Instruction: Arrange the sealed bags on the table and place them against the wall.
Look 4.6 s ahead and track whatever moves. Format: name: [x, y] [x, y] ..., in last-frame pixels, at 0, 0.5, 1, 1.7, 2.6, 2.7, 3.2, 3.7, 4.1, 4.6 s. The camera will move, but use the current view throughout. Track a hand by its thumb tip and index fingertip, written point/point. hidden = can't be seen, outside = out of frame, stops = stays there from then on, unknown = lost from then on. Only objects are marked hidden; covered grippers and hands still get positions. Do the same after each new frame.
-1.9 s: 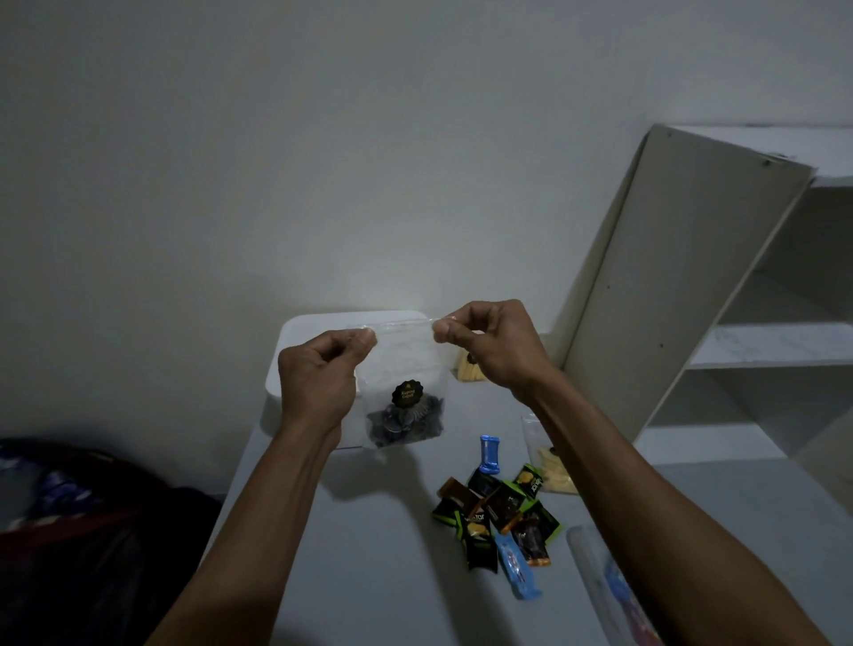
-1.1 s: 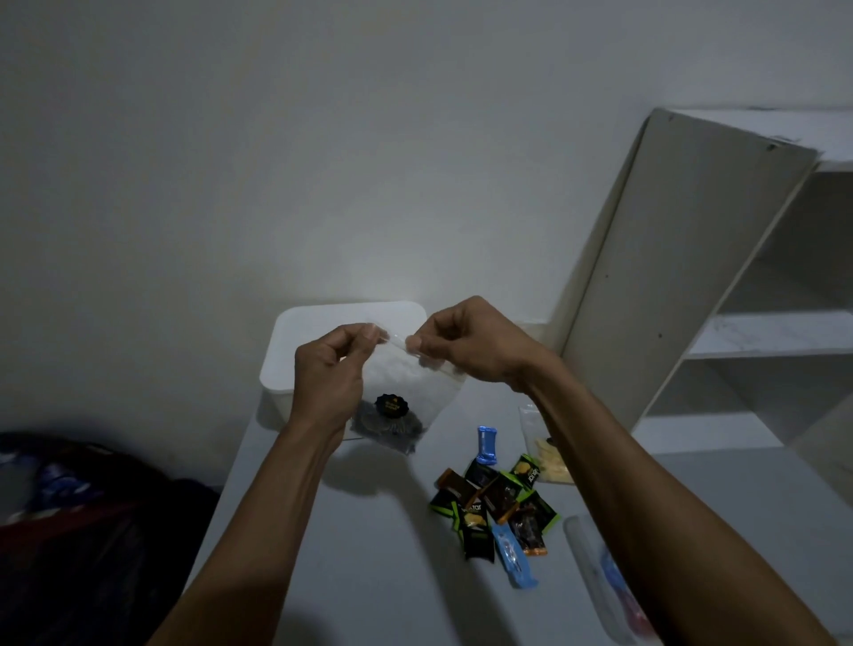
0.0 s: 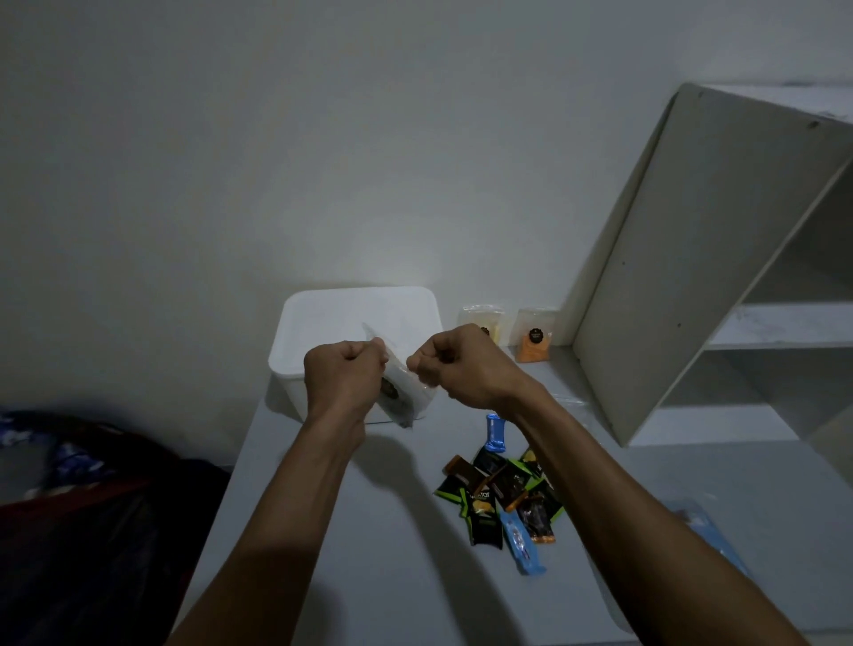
zip bag of dark snacks: [399, 382] [396, 402] [455, 402] [490, 403] [543, 346] [542, 346] stops
zip bag of thick yellow snack sticks: [566, 441] [566, 441] [566, 441] [566, 441] [566, 441] [566, 441] [566, 441] [563, 435] [564, 409] [548, 361]
left hand: [377, 342]/[388, 354] [390, 370]/[394, 381] [423, 344]/[426, 339] [464, 352]/[466, 350] [532, 312]/[534, 311] [531, 312]/[533, 309] [530, 325]/[515, 328] [545, 404]/[526, 406] [540, 388]/[543, 388] [508, 326]/[509, 327]
right hand: [411, 355]/[414, 370] [410, 372]/[418, 392] [487, 352]/[484, 362] [538, 359]/[532, 361] [575, 312]/[573, 316] [573, 313]/[571, 316] [572, 338]/[579, 341] [582, 412]/[589, 393] [579, 380]/[592, 366] [567, 326]/[566, 322]

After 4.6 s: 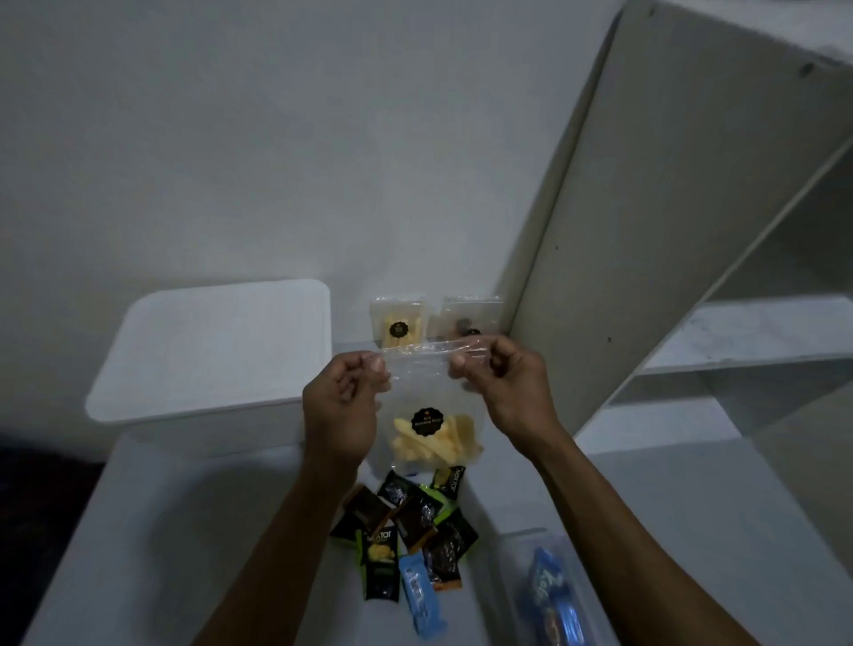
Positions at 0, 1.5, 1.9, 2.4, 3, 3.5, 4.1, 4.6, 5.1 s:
zip bag of thick yellow snack sticks: [428, 412] [333, 467] [316, 452] [308, 446] [321, 442] [334, 437] [328, 453] [309, 436] [328, 438]
left hand: [377, 363]/[381, 364] [309, 396]/[310, 399] [291, 386]/[288, 391] [276, 386]/[273, 387] [280, 373]/[279, 376] [274, 366]/[284, 374] [294, 367]/[287, 367] [280, 381]/[289, 399] [300, 397]/[309, 414]
right hand: [457, 359]/[458, 351] [335, 392]/[340, 397] [323, 387]/[331, 384] [341, 386]/[347, 390] [374, 375]/[379, 380] [360, 377]/[366, 384] [337, 388]/[339, 399] [329, 424]/[329, 430] [343, 416]/[340, 432]

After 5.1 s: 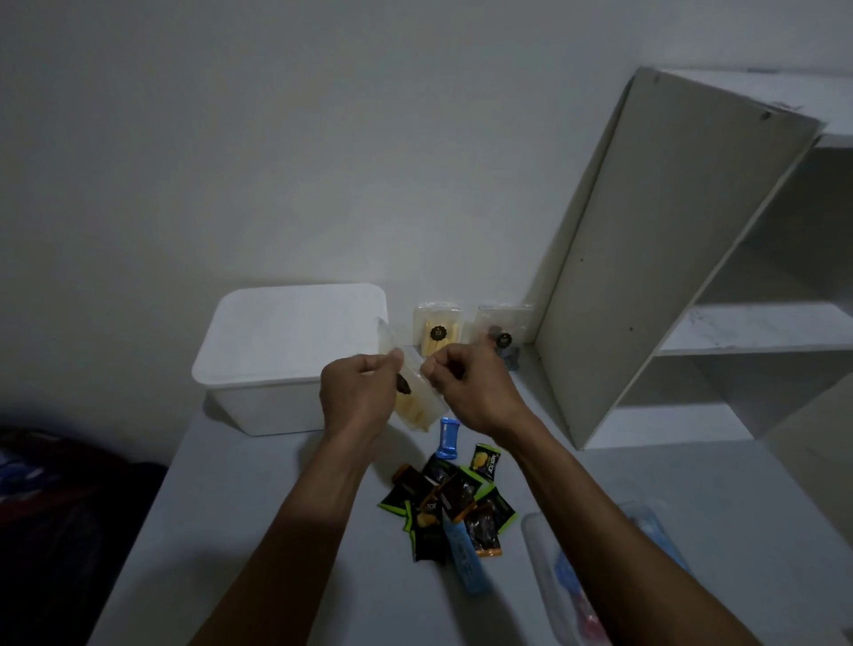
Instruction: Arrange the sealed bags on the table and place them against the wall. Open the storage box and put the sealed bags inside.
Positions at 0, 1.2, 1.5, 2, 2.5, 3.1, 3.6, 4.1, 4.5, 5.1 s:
zip bag of thick yellow snack sticks: [409, 386] [462, 355] [447, 339] [439, 341] stops
white storage box lid: [292, 333] [292, 333] [292, 333] [292, 333] [292, 333] [292, 333] [292, 333] [301, 335] [303, 338] [298, 391]
left hand: [395, 347]/[400, 362] [438, 322]/[433, 318] [421, 310]/[423, 307] [415, 312]/[414, 315] [425, 317]/[412, 324] [422, 355]/[405, 349] [273, 391]/[243, 388] [239, 353]/[198, 343] [240, 347]/[196, 334] [206, 427]/[139, 404]
right hand: [426, 363]/[425, 375] [510, 328]/[509, 332] [481, 310]/[482, 318] [468, 311]/[471, 313] [469, 328]/[475, 323] [472, 349]/[475, 345] [406, 359]/[420, 345] [360, 332]/[391, 321] [353, 332]/[384, 322] [366, 412]/[418, 380]

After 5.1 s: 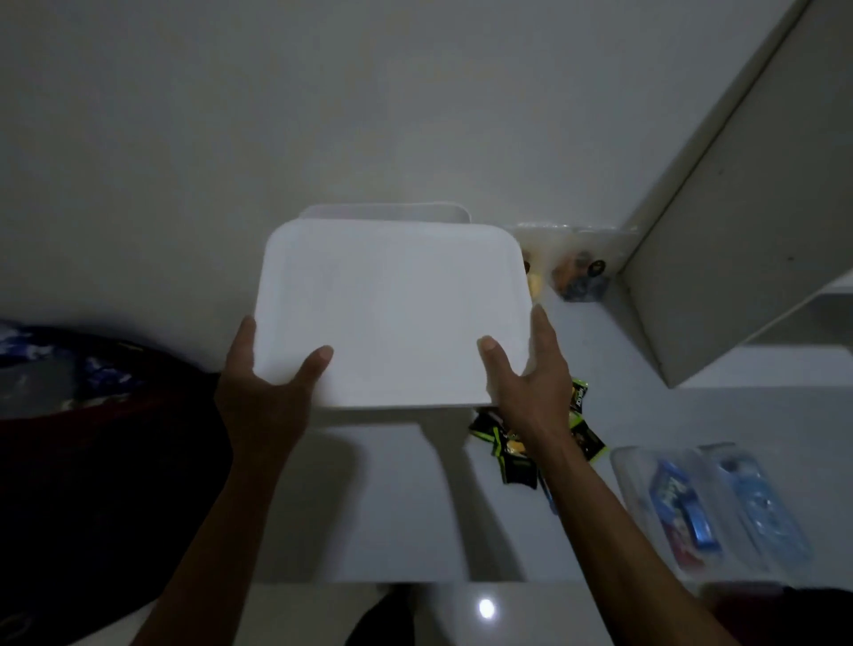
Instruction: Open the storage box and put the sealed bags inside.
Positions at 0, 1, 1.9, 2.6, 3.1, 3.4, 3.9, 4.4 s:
zip bag of dark snacks: [592, 268] [592, 268] [592, 268] [592, 268] [592, 268] [588, 273] [622, 254] [489, 175]
zip bag of thick yellow snack sticks: [532, 270] [532, 270] [532, 270] [532, 270] [532, 270] [526, 270] [538, 248] [430, 169]
white storage box lid: [393, 314] [378, 458] [389, 447] stops
left hand: [325, 350]/[252, 322] [322, 508]/[266, 482] [362, 448]/[320, 418] [560, 286]/[527, 267] [528, 236]/[503, 212] [529, 235]/[523, 234] [541, 187]/[534, 195] [415, 84]/[408, 90]
right hand: [488, 342]/[539, 308] [430, 489]/[476, 463] [452, 452]/[485, 425] [639, 291]/[648, 285] [626, 237]/[641, 203] [627, 235]/[618, 234] [660, 209]/[655, 208] [513, 86]/[514, 82]

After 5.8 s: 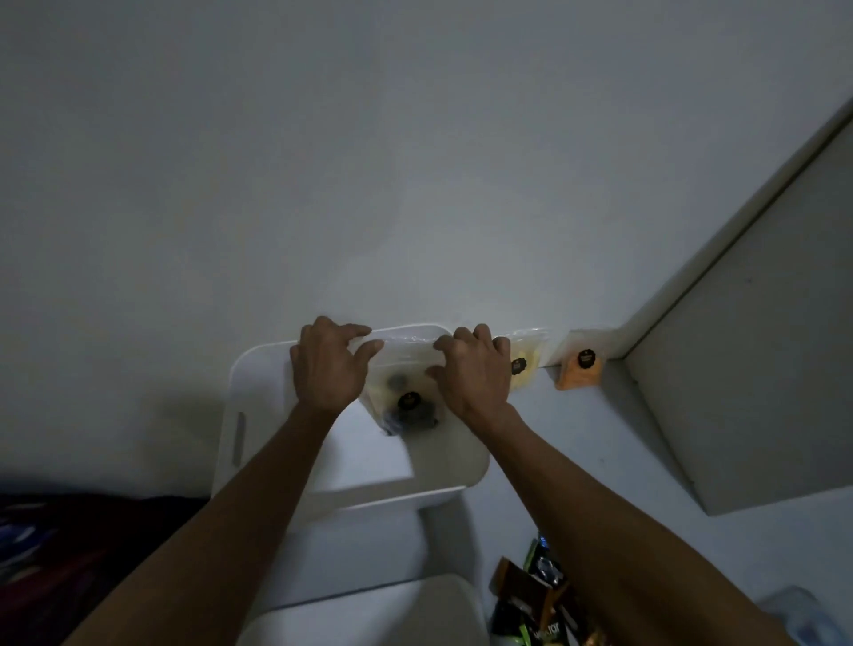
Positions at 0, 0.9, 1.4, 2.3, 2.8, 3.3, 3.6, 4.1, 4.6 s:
zip bag of thick yellow snack sticks: [388, 382] [398, 364] stops
zip bag of thin pale yellow snacks: [524, 361] [524, 361] [525, 359] [532, 364] [517, 354] [393, 350] [400, 396] [406, 412] [403, 413]
zip bag of orange snacks: [584, 360] [584, 360] [590, 356] [604, 372] [646, 368] [418, 426] [410, 440] [420, 442] [418, 454]
left hand: [380, 338]/[367, 332] [534, 343]/[519, 327] [514, 352]/[510, 342] [530, 371]/[527, 356] [516, 299]/[509, 305] [386, 321]/[381, 325] [399, 372]/[397, 373] [404, 382]/[404, 386] [396, 387]/[385, 376]
right hand: [435, 365]/[442, 349] [633, 344]/[633, 325] [612, 343]/[602, 333] [621, 356]/[611, 348] [646, 315]/[645, 308] [417, 371]/[420, 365] [411, 408]/[417, 405] [415, 409]/[426, 400] [416, 422]/[431, 397]

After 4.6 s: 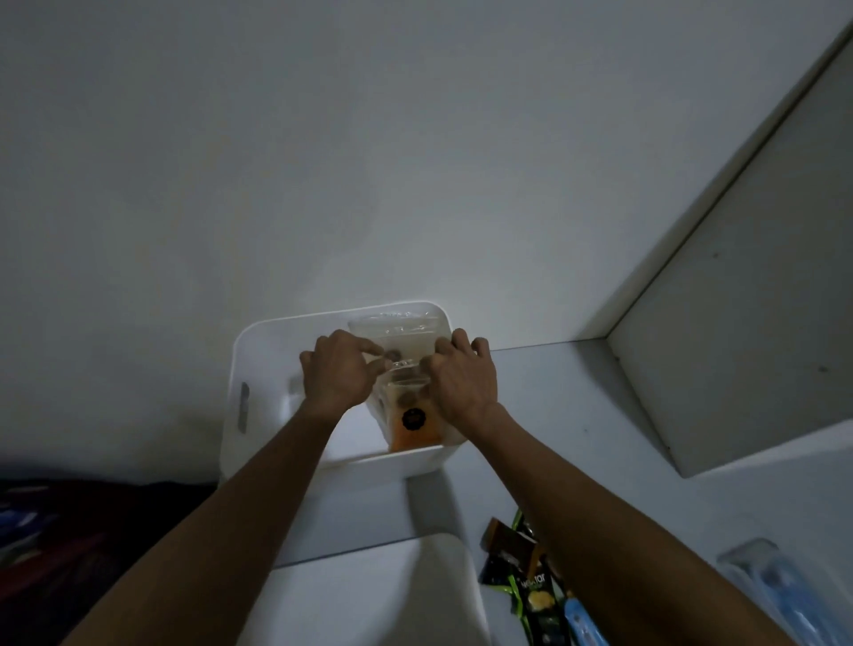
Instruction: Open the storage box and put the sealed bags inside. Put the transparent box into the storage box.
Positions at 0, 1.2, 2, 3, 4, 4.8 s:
zip bag of orange snacks: [413, 416] [413, 391] stops
transparent box of blue snack packets: [784, 590] [784, 590] [788, 639] outside outside outside
left hand: [392, 355]/[382, 347] outside/[832, 634] [851, 633]/[784, 570] outside outside outside
right hand: [411, 387]/[425, 365] outside outside/[846, 592] outside outside/[830, 613] outside

